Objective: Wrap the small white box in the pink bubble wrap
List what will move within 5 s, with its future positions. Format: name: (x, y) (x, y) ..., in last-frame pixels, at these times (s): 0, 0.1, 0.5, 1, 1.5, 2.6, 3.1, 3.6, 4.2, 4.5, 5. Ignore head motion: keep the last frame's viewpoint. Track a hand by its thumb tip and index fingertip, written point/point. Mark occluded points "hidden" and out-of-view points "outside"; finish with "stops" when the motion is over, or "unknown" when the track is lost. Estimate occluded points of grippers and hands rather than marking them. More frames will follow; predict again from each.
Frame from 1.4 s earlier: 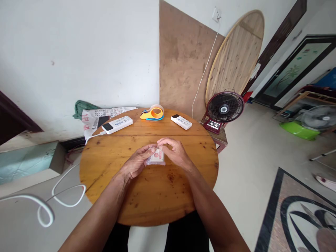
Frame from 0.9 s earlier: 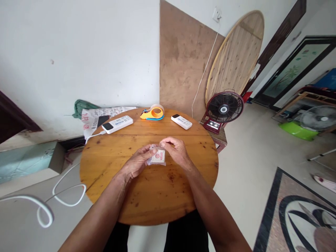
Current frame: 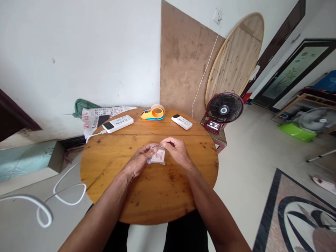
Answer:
small white box in pink bubble wrap: (158, 155) (157, 156) (157, 155) (157, 155) (154, 153) (148, 150) (150, 150) (150, 149) (153, 150) (155, 153) (157, 154)
left hand: (159, 149)/(161, 146) (159, 150)/(160, 147) (159, 151)/(160, 147) (159, 151)/(160, 148) (154, 145)/(156, 144) (150, 142)/(150, 142) (150, 143)/(152, 142) (150, 142)/(150, 142) (152, 143)/(155, 143) (156, 148)/(154, 143) (159, 150)/(155, 142)
right hand: (164, 143)/(162, 145) (164, 143)/(161, 146) (165, 142)/(163, 144) (164, 143)/(162, 147) (159, 149)/(153, 152) (153, 153)/(148, 148) (153, 154)/(149, 148) (154, 154)/(151, 152) (154, 157)/(155, 137) (157, 158)/(157, 141) (162, 144)/(160, 140)

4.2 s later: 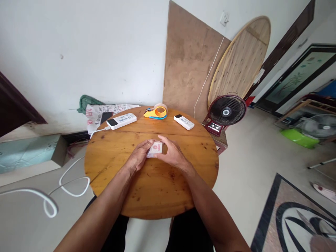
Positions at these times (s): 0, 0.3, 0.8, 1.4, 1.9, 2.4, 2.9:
small white box in pink bubble wrap: (155, 148) (157, 151) (159, 152) stops
left hand: (155, 141)/(157, 142) (158, 146)/(156, 141) (161, 148)/(157, 141) (163, 150)/(161, 145) stops
right hand: (155, 155)/(157, 136) (158, 156)/(159, 139) (164, 143)/(162, 139) (163, 144)/(160, 145) (161, 150)/(159, 151) (165, 147)/(160, 149) (167, 145)/(162, 146)

